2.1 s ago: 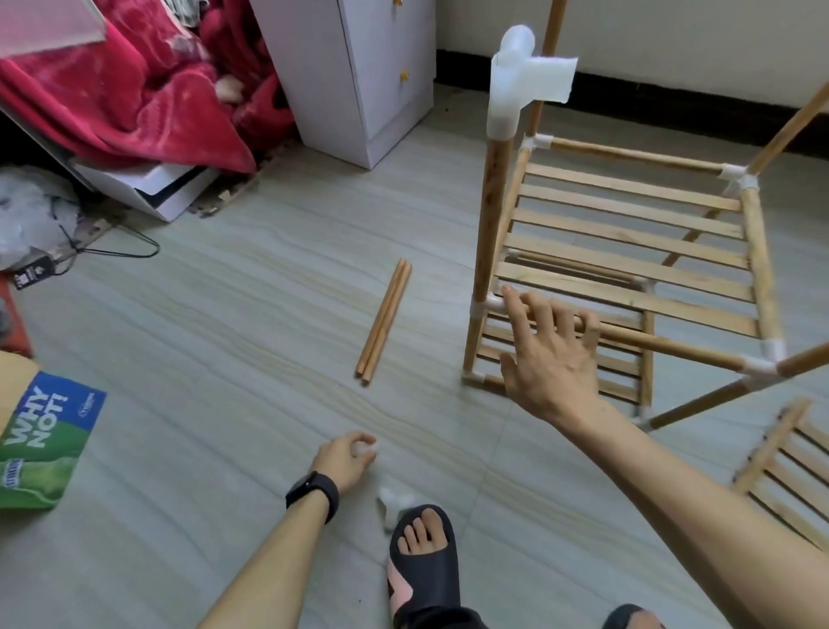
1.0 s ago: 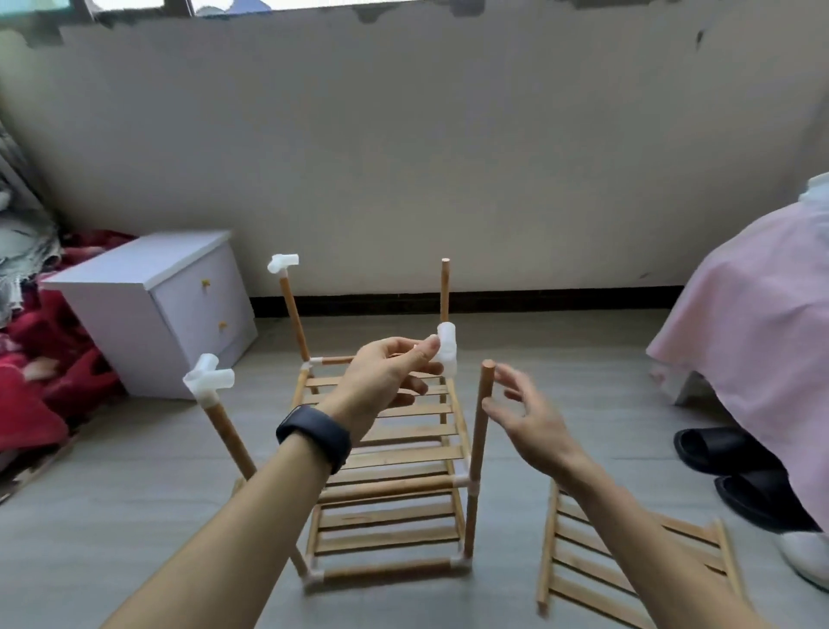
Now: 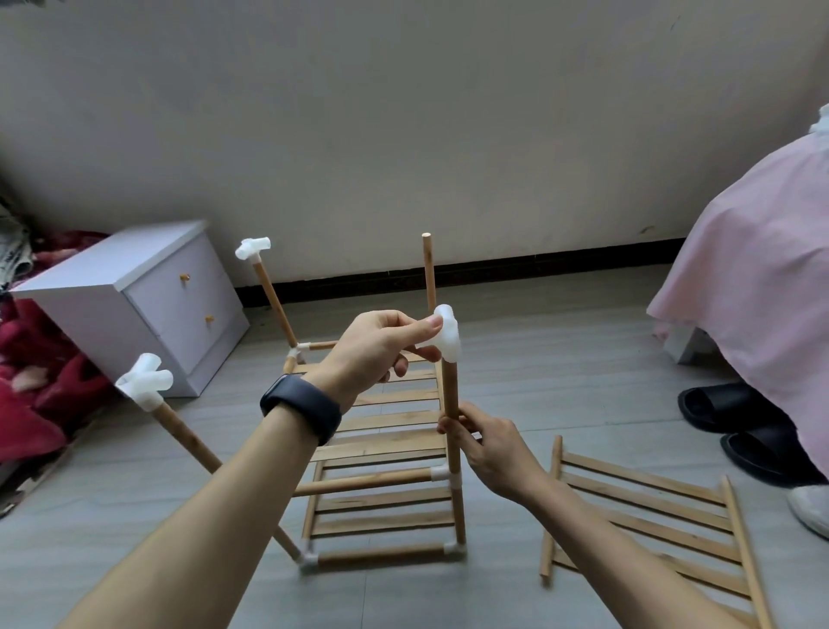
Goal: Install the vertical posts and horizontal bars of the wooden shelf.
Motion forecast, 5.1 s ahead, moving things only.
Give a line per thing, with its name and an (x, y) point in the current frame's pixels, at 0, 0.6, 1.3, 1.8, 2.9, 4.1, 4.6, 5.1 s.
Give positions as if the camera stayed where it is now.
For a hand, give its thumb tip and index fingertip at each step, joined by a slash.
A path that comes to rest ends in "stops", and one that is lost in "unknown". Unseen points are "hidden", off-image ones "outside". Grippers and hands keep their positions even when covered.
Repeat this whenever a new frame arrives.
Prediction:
wooden slatted shelf frame: (376, 428) (375, 429) (367, 430) (331, 439) (357, 415) (285, 450) (293, 495) (324, 464)
white plastic corner connector: (444, 333) (445, 337) (437, 346) (280, 424) (388, 251) stops
white plastic corner connector: outside outside outside outside outside (189, 476) (288, 405) (325, 389)
left hand: (438, 314)/(429, 336) (436, 327)/(426, 340) (429, 344)/(420, 353) (239, 427)/(273, 427) (212, 453)/(209, 436) (231, 488)/(215, 454) (302, 432)/(311, 373) (318, 396)/(331, 362)
right hand: (444, 416)/(436, 421) (444, 417)/(438, 419) (435, 428)/(436, 433) (333, 517)/(313, 480) (368, 508)/(339, 453) (247, 505)/(244, 464) (324, 446)/(321, 401) (359, 431)/(345, 395)

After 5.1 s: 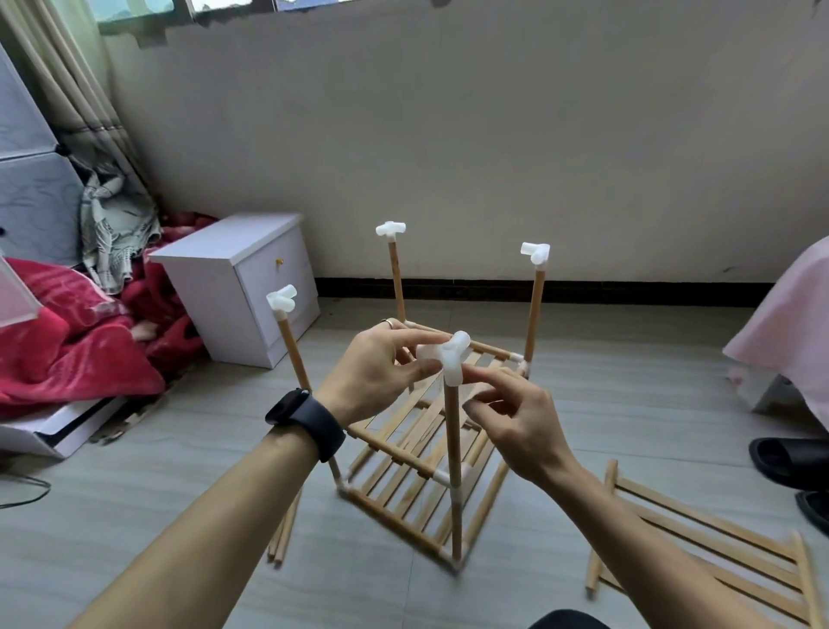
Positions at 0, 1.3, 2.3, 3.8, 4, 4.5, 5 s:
wooden slatted shelf frame: (427, 421) (414, 420) (433, 406) (428, 400) (429, 398) (430, 400) (426, 404)
white plastic corner connector: (449, 354) (456, 364) (542, 338) (548, 332) stops
left hand: (437, 362)/(450, 335) (455, 366)/(456, 347) (295, 323)/(311, 330) (314, 338)/(333, 374) stops
right hand: (464, 397)/(457, 365) (455, 395)/(456, 382) (532, 324)/(525, 365) (552, 320)/(541, 362) (548, 318)/(539, 358) stops

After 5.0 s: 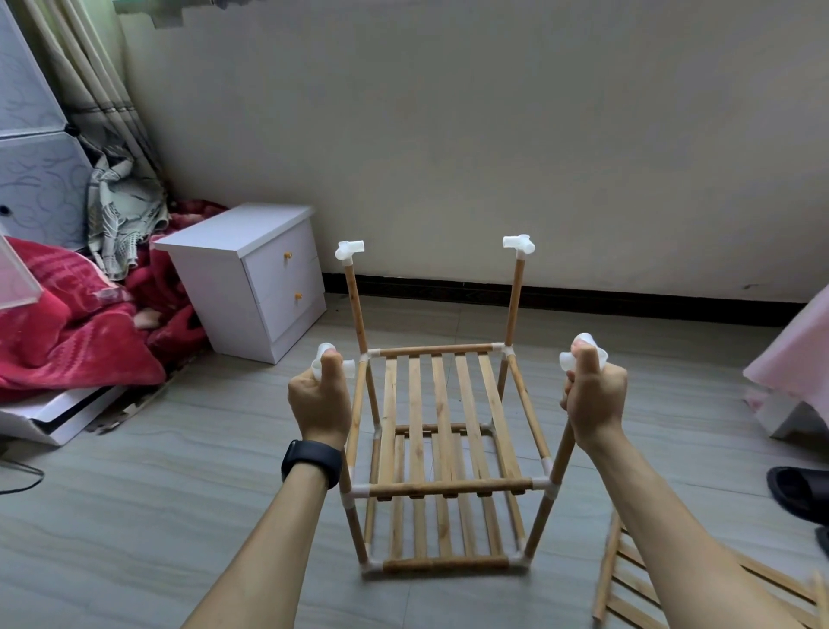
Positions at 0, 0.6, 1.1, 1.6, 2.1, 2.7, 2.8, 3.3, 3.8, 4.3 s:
wooden slatted shelf frame: (443, 425) (463, 421) (450, 430) (433, 430) (435, 423) (450, 417) (453, 418) (488, 429) (477, 456) (488, 429)
white plastic corner connector: (583, 354) (618, 365) (589, 264) stops
short wooden rod: (292, 495) (292, 495) (292, 495) (292, 495) (300, 488) (306, 473) (303, 470) (308, 497) (340, 270) (566, 334)
left hand: (329, 348)/(345, 385) (344, 349)/(359, 392) (291, 410)/(304, 396) (296, 555)/(273, 533) (281, 564)/(282, 551) (271, 526)/(278, 533) (257, 518)/(265, 526) (226, 529)/(243, 545) (230, 357)/(252, 351) (361, 306)/(364, 322)
right hand: (578, 343)/(570, 375) (616, 351)/(601, 385) (541, 467)/(569, 470) (339, 485)/(349, 440) (336, 484)/(350, 445) (437, 499)/(443, 489) (477, 496)/(483, 497) (543, 501)/(558, 506) (399, 371)/(395, 385) (575, 319)/(549, 339)

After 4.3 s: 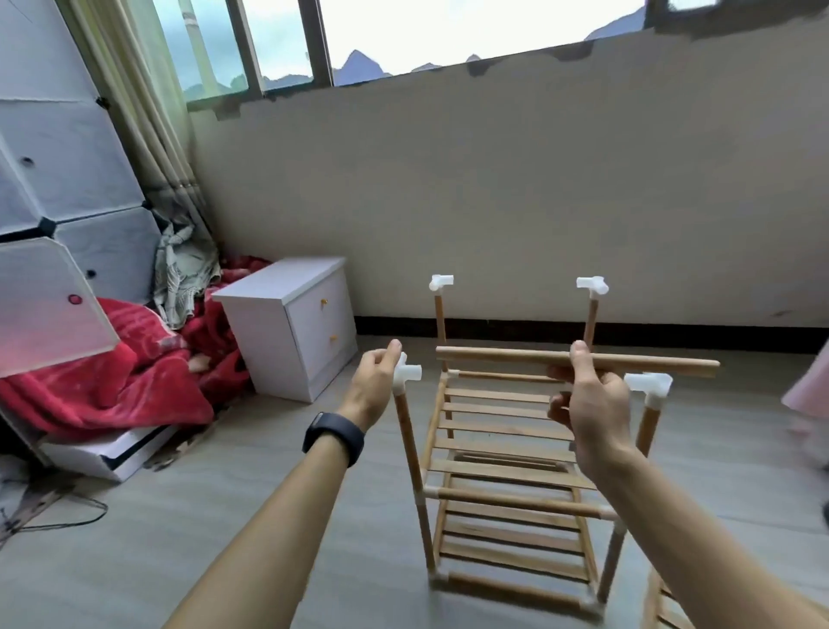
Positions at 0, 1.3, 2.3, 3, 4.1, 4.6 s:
wooden slatted shelf frame: (512, 447) (499, 470) (533, 456) (531, 467) (514, 451) (509, 441)
short wooden rod: (576, 359) (536, 391) (534, 372) (529, 385) (525, 380) (533, 368)
left hand: (396, 340)/(398, 355) (396, 367)/(413, 396) (609, 370)/(596, 361) (611, 384)/(592, 378) (416, 362)/(418, 374) (427, 359)/(431, 371)
right hand: (580, 344)/(559, 362) (531, 371)/(517, 391) (657, 357)/(646, 390) (638, 371)/(638, 395) (635, 372)/(638, 392) (635, 324)/(627, 358)

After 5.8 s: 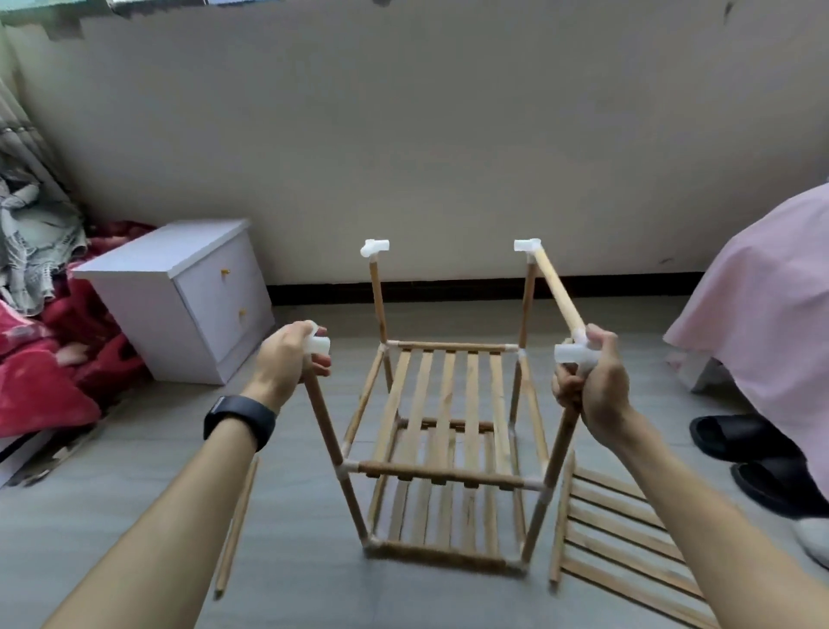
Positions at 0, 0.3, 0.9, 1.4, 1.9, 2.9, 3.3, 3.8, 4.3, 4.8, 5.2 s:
wooden slatted shelf frame: (447, 415) (447, 410) (442, 411) (420, 420) (425, 412) (413, 428) (417, 427) (413, 412) (405, 415) (408, 411) (402, 430)
white plastic corner connector: (315, 344) (328, 361) (355, 362) (491, 367) (546, 341) (556, 349) (555, 346) hidden hidden hidden (552, 332)
white plastic corner connector: (374, 248) (374, 248) (374, 248) (374, 248) (297, 366) (291, 380) (298, 373) (302, 361) stops
short wooden rod: (236, 525) (236, 525) (236, 525) (236, 525) (236, 525) (236, 525) (236, 525) (236, 525) (225, 493) (217, 500) (153, 331)
left hand: (309, 321)/(324, 334) (323, 342)/(331, 357) (340, 332)/(357, 352) (356, 327)/(340, 312) (297, 350)/(309, 359) (297, 367)/(307, 383) (296, 342)/(312, 364) (265, 535)/(229, 526) (254, 571)/(237, 551) (258, 546)/(242, 545) (199, 410)/(198, 382)
right hand: (592, 322)/(564, 351) (587, 311)/(568, 322) (597, 277)/(567, 301) (503, 361)/(473, 408) (549, 325)/(539, 350) (553, 336)/(547, 357) (563, 335)/(543, 357) (332, 508)/(357, 445) (302, 478)/(316, 446) (301, 481)/(315, 443) (316, 436)/(333, 415)

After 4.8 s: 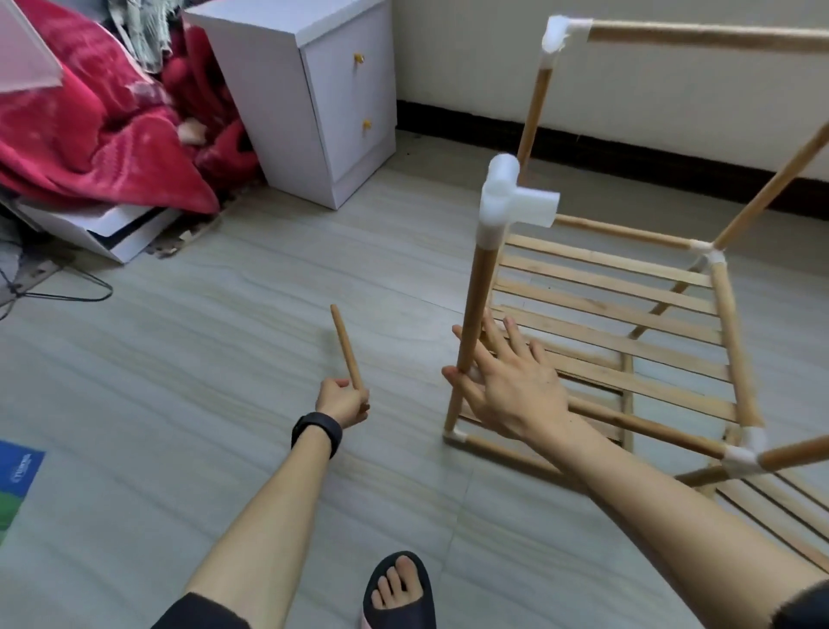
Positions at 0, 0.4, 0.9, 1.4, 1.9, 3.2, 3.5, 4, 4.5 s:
wooden slatted shelf frame: (615, 324) (638, 360) (645, 358) (642, 354) (637, 357) (674, 356) (674, 363) (671, 352) (657, 353)
white plastic corner connector: (512, 198) (512, 198) (520, 227) (525, 235) (539, 252) (703, 239) (703, 239) (703, 239) (668, 228)
short wooden rod: (347, 353) (405, 65) outside outside outside outside (824, 272) outside outside
left hand: (366, 396)/(349, 386) (358, 241)/(362, 197) (566, 143)/(526, 152) (521, 190)/(541, 231) (522, 204)/(545, 252) outside outside outside (534, 207)/(555, 234)
right hand: (447, 364)/(460, 319) (509, 328)/(520, 300) outside outside (799, 259)/(778, 292) outside outside outside outside

